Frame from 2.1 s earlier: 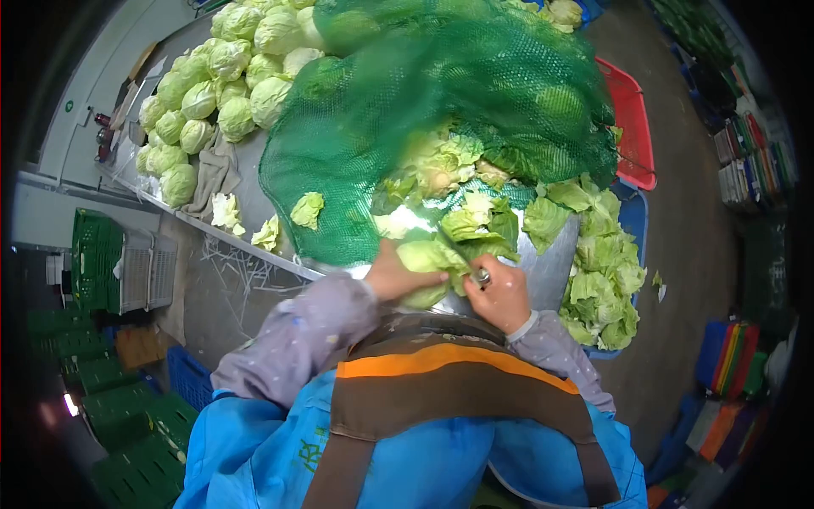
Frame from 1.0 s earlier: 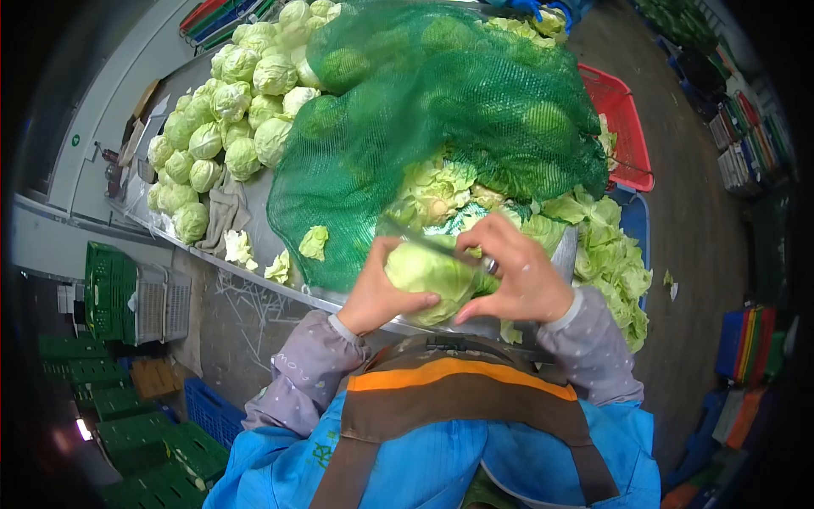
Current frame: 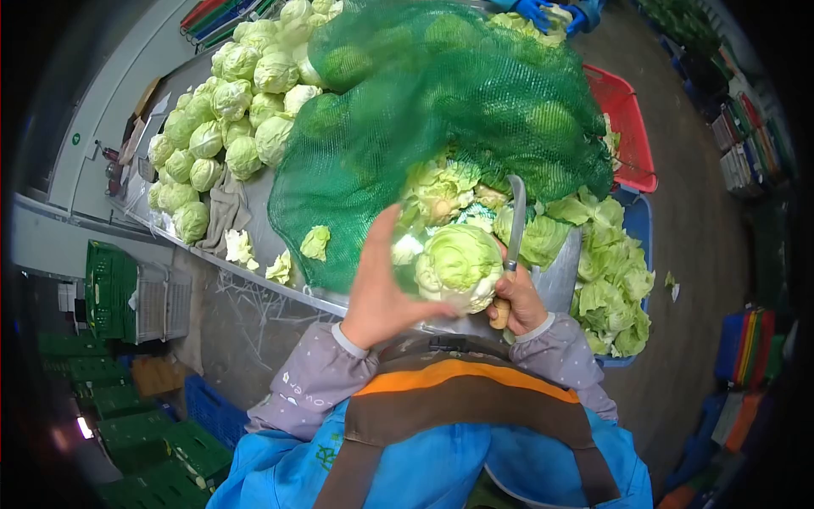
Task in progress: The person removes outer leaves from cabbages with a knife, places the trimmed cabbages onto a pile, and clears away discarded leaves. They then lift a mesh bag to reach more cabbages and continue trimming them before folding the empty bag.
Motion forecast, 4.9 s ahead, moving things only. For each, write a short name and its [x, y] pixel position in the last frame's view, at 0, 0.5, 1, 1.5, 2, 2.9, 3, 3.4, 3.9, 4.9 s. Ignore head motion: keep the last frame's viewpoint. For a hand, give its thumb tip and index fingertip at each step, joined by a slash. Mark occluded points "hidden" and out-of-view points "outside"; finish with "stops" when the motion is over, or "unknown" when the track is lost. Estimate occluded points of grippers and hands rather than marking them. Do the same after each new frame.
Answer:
curved knife with wooden handle: [514, 242] [490, 265] [479, 263] [477, 263] [510, 249] [496, 268] [494, 258] [493, 244] [523, 267] [480, 283]
pale green cabbage: [458, 267] [452, 307] [445, 304] [441, 304] [464, 272] [473, 277] [473, 282] [469, 297] [438, 291] [397, 286]
left hand: [442, 286]/[399, 206] [448, 310]/[461, 269] [429, 316]/[443, 262] [392, 248]/[403, 219] [478, 305]/[457, 246] [480, 306]/[454, 251] [479, 310]/[459, 254] [461, 320]/[465, 262] [444, 317]/[416, 267] [419, 319]/[368, 268]
right hand: [494, 281]/[481, 237] [474, 296]/[464, 272] [464, 287]/[451, 274] [462, 287]/[454, 275] [499, 271]/[509, 252] [495, 280]/[491, 276] [493, 282]/[497, 274] [506, 269]/[508, 262] [514, 276]/[517, 273] [443, 312]/[453, 279]

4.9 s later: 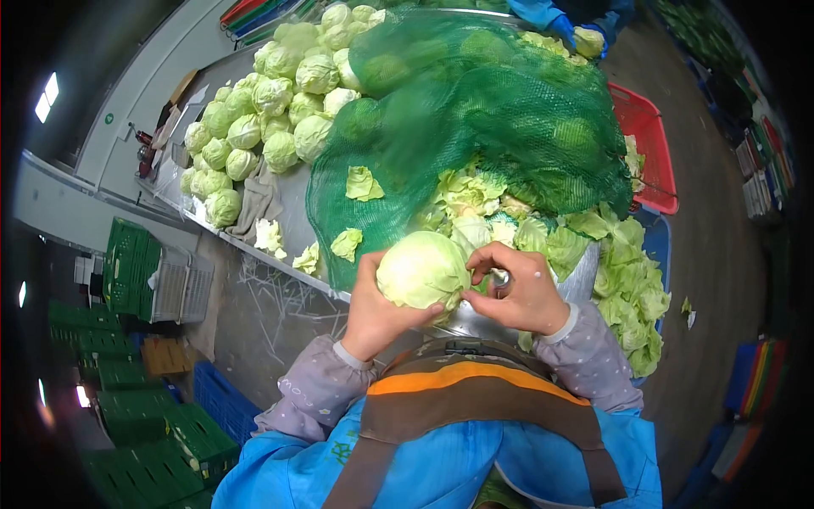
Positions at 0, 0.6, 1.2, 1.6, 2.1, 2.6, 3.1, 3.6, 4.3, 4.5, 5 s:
curved knife with wooden handle: [499, 275] [448, 214] [401, 260] [411, 247] [380, 258] [374, 272] [402, 232] [538, 279] [525, 271] [535, 271] [543, 246]
pale green cabbage: [422, 272] [370, 256] [279, 211] [212, 169] [189, 111] [189, 111] hidden hidden hidden hidden hidden
cabbage with dark outer leaves: hidden hidden hidden hidden hidden hidden [414, 120] [414, 120] [414, 120] [414, 120] [464, 228]
green mesh bag: [464, 140] [464, 140] [464, 140] [464, 140] [464, 140] [464, 140] [464, 140] [464, 140] [480, 108] [476, 103] [474, 132]
bunch of loose cabbage leaves: [534, 242] [534, 242] [534, 242] [534, 242] [534, 242] [534, 242] [534, 242] [591, 274] [623, 286] stops
left hand: [439, 307]/[396, 257] [348, 278]/[381, 236] [259, 215]/[288, 202] [205, 162]/[217, 169] [201, 115]/[203, 113] [223, 155]/[207, 152] [263, 173]/[258, 153] [334, 200]/[327, 181] [425, 90]/[408, 72] [406, 65]/[413, 83] [462, 230]/[459, 169]
right hand: [462, 299]/[474, 270] [432, 267]/[429, 216] [411, 279]/[399, 257] [406, 256]/[409, 248] [372, 264]/[384, 258] [365, 278]/[373, 273] [387, 258]/[391, 242] [529, 290]/[533, 268] [514, 288]/[513, 284] [517, 292]/[518, 289] [515, 280]/[530, 248]

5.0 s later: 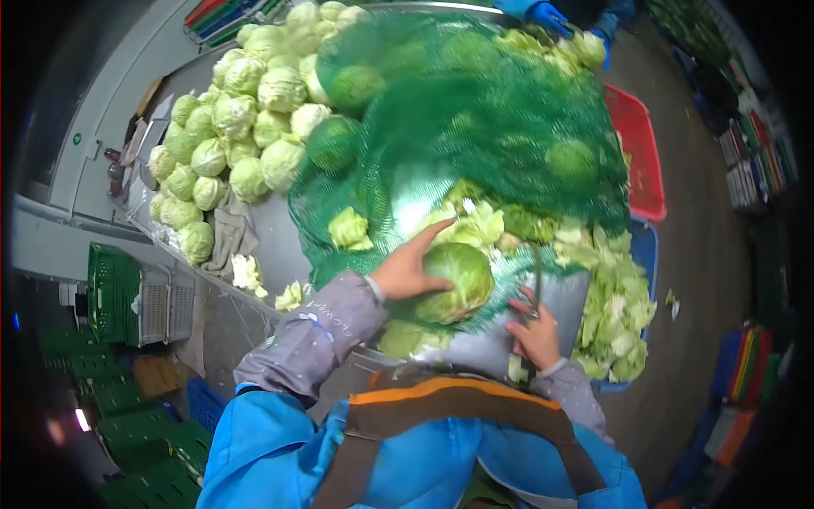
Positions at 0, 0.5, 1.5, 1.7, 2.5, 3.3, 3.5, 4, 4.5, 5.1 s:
curved knife with wooden handle: [535, 290] [513, 278] [546, 321] [534, 298] [584, 327] [523, 351] [513, 318] [527, 316] [550, 303] [526, 282]
cabbage with dark outer leaves: [454, 281] [464, 320] [502, 313] [519, 303] [492, 320] [506, 317] [499, 316] [491, 331] [477, 332] [496, 320]
left hand: [453, 287]/[448, 216] [459, 349]/[442, 275] [505, 348]/[502, 269] [521, 344]/[527, 269] [496, 350]/[483, 284] [510, 339]/[508, 281] [495, 349]/[490, 285] [492, 353]/[478, 292] [480, 358]/[443, 317] [504, 340]/[481, 271]
right hand: [506, 326]/[521, 290] [495, 304]/[499, 294] [535, 355]/[544, 332] [505, 322]/[530, 293] [571, 339]/[587, 325] [522, 358]/[526, 345] [514, 334]/[517, 317] [509, 320]/[523, 319] [524, 320]/[540, 310] [528, 303]/[535, 283]

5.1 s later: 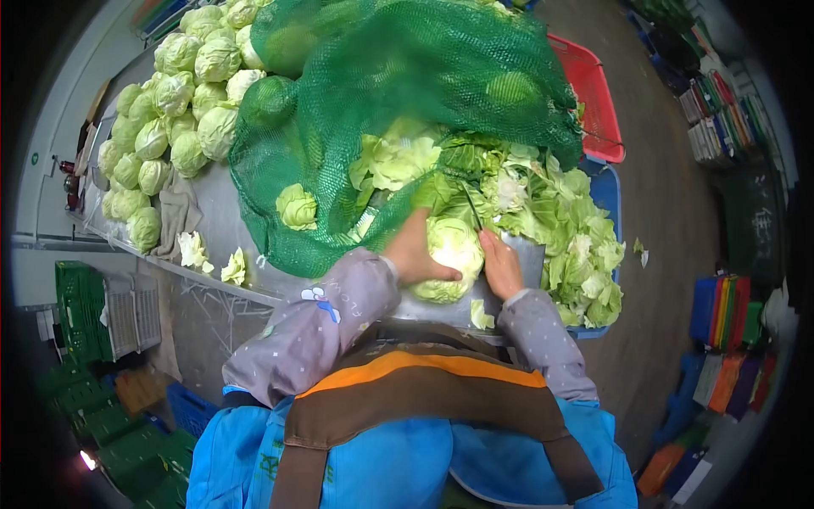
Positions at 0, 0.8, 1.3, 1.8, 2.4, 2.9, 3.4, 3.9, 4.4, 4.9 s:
curved knife with wooden handle: [477, 216] [492, 214] [459, 247] [463, 250] [476, 241] [504, 222] [472, 262] [501, 271] [520, 254] [477, 277]
cabbage with dark outer leaves: [448, 258] [446, 267] [441, 269] [444, 269] [446, 267] [444, 280] [459, 275] [464, 282] [457, 289] [464, 273]
left hand: [459, 278]/[425, 208] [457, 281]/[414, 237] [447, 290]/[421, 228] [459, 287]/[425, 225] [465, 291]/[437, 218] [452, 298]/[416, 239] [463, 287]/[444, 213] [474, 302]/[443, 240] [447, 309]/[441, 241] [477, 297]/[445, 236]
right hand: [482, 239]/[488, 217] [470, 221]/[485, 209] [465, 276]/[472, 241] [471, 258]/[472, 232] [474, 247]/[480, 221] [497, 244]/[508, 225] [480, 290]/[503, 253] [498, 288]/[512, 265] [509, 269]/[520, 266] [491, 294]/[507, 258]

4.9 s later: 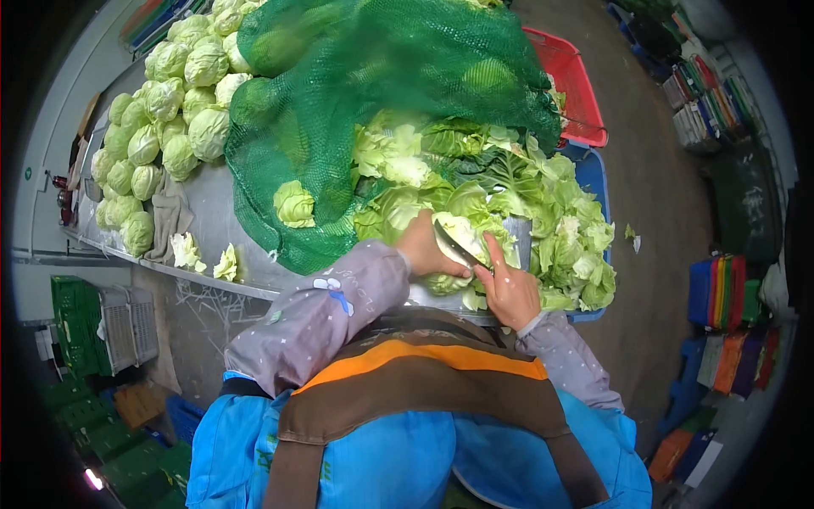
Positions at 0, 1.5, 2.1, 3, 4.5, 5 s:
curved knife with wooden handle: [463, 252] [498, 211] [509, 212] [464, 243] [543, 213] [471, 185]
cabbage with dark outer leaves: [450, 252] [458, 257] [451, 235] [458, 250] [376, 223] [404, 225]
left hand: [464, 273]/[429, 218] [426, 262]/[413, 245] [446, 273]/[442, 202] [468, 280]/[435, 220] [328, 219]/[372, 196] [339, 212]/[401, 207]
right hand: [478, 268]/[492, 232] [470, 258]/[478, 230] [479, 239]/[492, 225] [477, 260]/[494, 234] [528, 240]/[544, 217] [447, 227]/[435, 186]

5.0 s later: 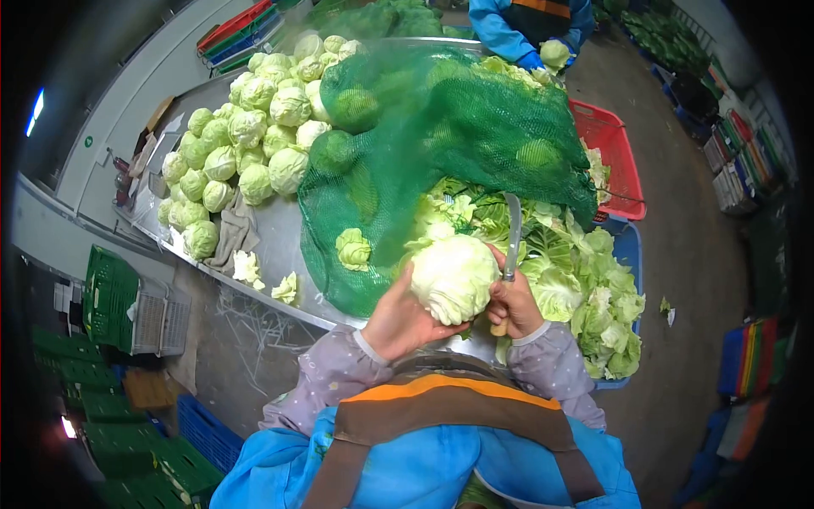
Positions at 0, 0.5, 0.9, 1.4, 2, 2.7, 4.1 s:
curved knife with wooden handle: [511, 252] [422, 204] [278, 204] [304, 215] [341, 261] [481, 303] [495, 291]
cabbage with dark outer leaves: [454, 279] [391, 263] [261, 248] [173, 227] [173, 235] stops
green mesh bag: [432, 159] [432, 159] [432, 159] [432, 159] [432, 159] [432, 159] [395, 183]
bunch of loose cabbage leaves: [566, 280] [566, 280] [566, 280] [566, 280] [566, 280] [513, 252] [556, 276]
left hand: [406, 260]/[454, 264] [346, 264]/[392, 252] [230, 242]/[252, 230] [154, 231]/[164, 236] [176, 236]/[165, 231] [358, 212]/[345, 199] [380, 261]/[386, 240]
right hand: [489, 283]/[483, 250] [421, 232]/[406, 227] [270, 245]/[273, 213] [296, 244]/[301, 247] [339, 268]/[338, 254] [480, 315]/[479, 298] [467, 329]/[462, 320]

